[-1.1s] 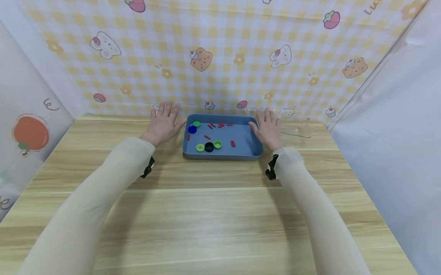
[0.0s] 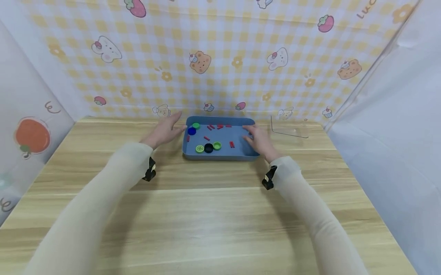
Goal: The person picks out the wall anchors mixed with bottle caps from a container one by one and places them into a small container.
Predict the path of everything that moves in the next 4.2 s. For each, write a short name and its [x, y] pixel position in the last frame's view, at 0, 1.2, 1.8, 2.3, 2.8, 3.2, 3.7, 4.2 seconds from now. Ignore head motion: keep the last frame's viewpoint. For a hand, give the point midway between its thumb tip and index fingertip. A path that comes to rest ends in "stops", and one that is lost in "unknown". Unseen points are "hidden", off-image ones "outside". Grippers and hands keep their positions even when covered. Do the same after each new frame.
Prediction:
red wall anchor: [234, 144] [234, 144] [234, 143] [249, 128] [280, 121] [279, 126] [275, 134] [275, 134]
left hand: [179, 118] [183, 126] [184, 127] unknown
right hand: [240, 131] [230, 145] [231, 144] [245, 128] [277, 120] [277, 126] [276, 126] [260, 121]

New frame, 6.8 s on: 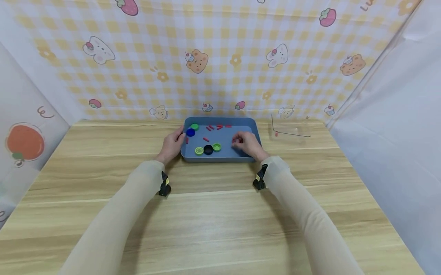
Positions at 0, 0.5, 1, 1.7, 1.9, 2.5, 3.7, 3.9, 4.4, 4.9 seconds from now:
red wall anchor: [233, 144] [247, 129] [279, 122] [286, 126] [279, 137] stops
right hand: [229, 143] [244, 129] [276, 120] [284, 126] [284, 126] [260, 116] [211, 124] [208, 127] [205, 134] [203, 138]

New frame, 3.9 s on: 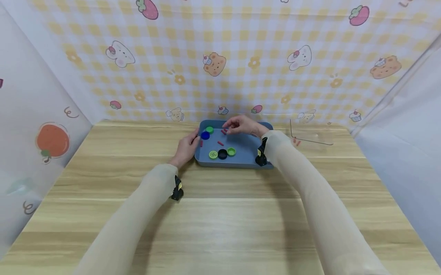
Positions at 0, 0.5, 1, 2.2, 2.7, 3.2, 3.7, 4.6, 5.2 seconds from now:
red wall anchor: [220, 144] [220, 144] [220, 144] [220, 143] [220, 142] [228, 121] [273, 112] [302, 142] [302, 142]
right hand: [223, 131] [220, 138] [218, 142] [218, 144] [217, 141] [224, 122] [268, 113] [303, 129] [254, 119]

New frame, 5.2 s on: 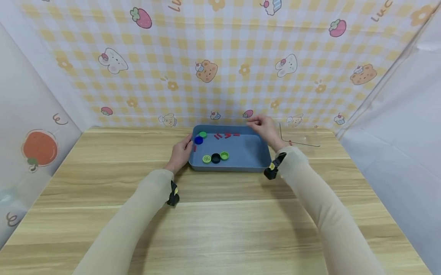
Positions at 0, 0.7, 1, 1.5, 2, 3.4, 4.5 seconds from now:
red wall anchor: [194, 148] [194, 148] [194, 148] [195, 148] [195, 147] [207, 137] [282, 123]
right hand: [245, 123] [200, 141] [195, 144] [192, 147] [192, 148] [203, 139] [279, 123]

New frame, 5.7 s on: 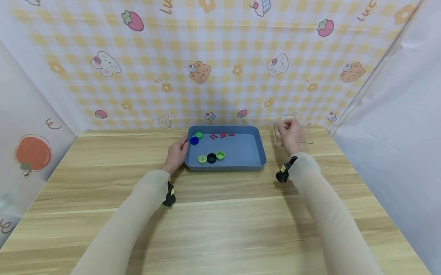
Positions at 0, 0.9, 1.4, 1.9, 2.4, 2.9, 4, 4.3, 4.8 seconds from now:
red wall anchor: [282, 126] [281, 140] stops
right hand: [279, 124] [234, 131] [229, 135] stops

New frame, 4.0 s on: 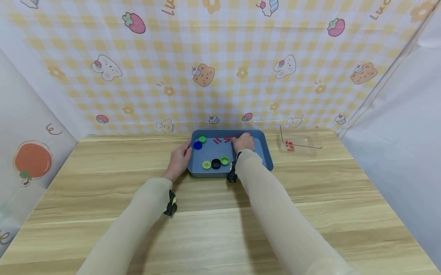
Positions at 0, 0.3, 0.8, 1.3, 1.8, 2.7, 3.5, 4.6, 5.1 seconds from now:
red wall anchor: [234, 140] [234, 140] [237, 137] [242, 130] [251, 118] [294, 125] [305, 138] [297, 151] [297, 151]
right hand: [236, 139] [233, 141] [236, 139] [240, 133] [249, 121] [292, 127] [304, 139] [258, 130] [232, 138]

